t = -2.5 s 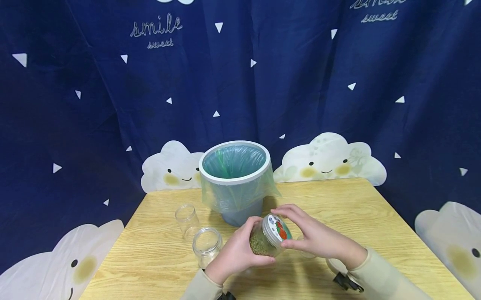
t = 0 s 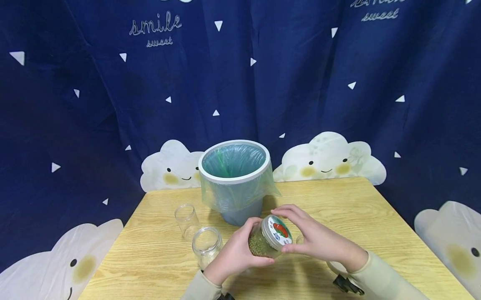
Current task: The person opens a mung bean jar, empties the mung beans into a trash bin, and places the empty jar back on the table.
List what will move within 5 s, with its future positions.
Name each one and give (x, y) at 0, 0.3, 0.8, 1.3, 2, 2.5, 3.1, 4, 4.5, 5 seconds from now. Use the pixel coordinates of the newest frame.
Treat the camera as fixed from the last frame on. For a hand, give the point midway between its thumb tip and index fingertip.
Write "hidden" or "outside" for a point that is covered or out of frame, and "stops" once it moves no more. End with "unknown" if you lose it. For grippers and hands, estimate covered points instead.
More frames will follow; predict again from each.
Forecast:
clear plastic mung bean jar: (264, 238) (265, 238) (265, 239) (266, 242) (263, 239) (264, 239) (264, 239) (264, 237) (260, 234) (255, 231)
jar lid with strawberry label: (278, 232) (280, 232) (281, 234) (283, 238) (279, 231) (280, 233) (280, 233) (287, 227) (293, 228) (294, 236)
left hand: (273, 240) (273, 240) (275, 242) (276, 243) (274, 240) (274, 241) (274, 241) (270, 239) (263, 235) (257, 233)
right hand: (277, 231) (277, 230) (278, 234) (281, 239) (280, 230) (277, 233) (277, 234) (284, 227) (289, 228) (289, 234)

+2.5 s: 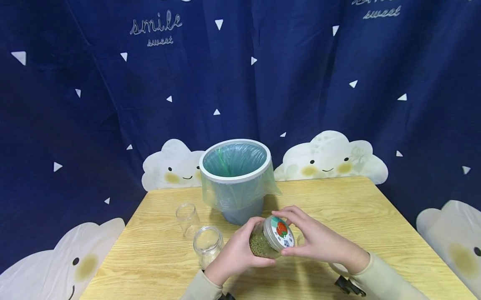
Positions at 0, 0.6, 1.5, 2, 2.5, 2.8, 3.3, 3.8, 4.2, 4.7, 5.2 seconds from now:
clear plastic mung bean jar: (265, 238) (265, 238) (265, 236) (260, 233) (256, 231) stops
jar lid with strawberry label: (280, 232) (281, 232) (288, 226) (294, 227) (295, 235) (295, 241) (293, 260) (291, 269) (291, 271) stops
left hand: (275, 240) (275, 241) (270, 238) (263, 234) (258, 232) stops
right hand: (278, 232) (278, 233) (285, 226) (290, 227) (290, 233) (289, 241) (287, 262) (286, 273) stops

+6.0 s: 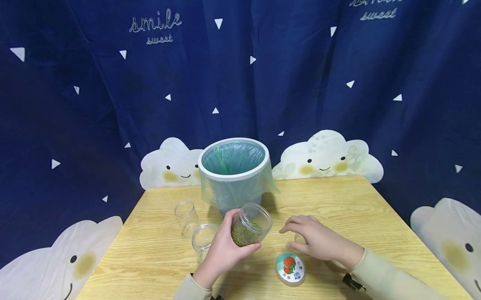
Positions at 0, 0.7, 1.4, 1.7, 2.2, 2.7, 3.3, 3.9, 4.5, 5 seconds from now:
clear plastic mung bean jar: (251, 225) (249, 228) (250, 228) (251, 229) (251, 230) (251, 232) (253, 234) (253, 234) (249, 230) (237, 213)
left hand: (254, 227) (252, 230) (253, 230) (254, 231) (254, 231) (253, 234) (255, 235) (255, 235) (252, 232) (238, 214)
right hand: (285, 240) (290, 200) (283, 174) (279, 170) (272, 163) (268, 162) (262, 164) stops

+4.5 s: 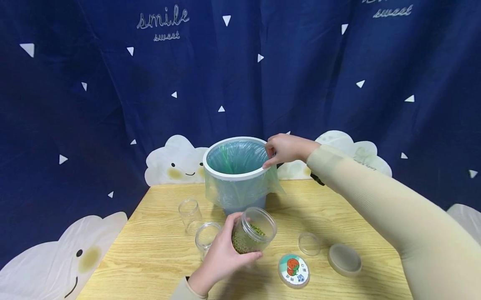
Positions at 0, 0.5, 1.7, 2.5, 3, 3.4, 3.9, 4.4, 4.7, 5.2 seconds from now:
clear plastic mung bean jar: (253, 231) (241, 213) (218, 170) (213, 154) stops
left hand: (257, 233) (243, 214) (217, 171) (213, 152) (213, 150) (209, 151) stops

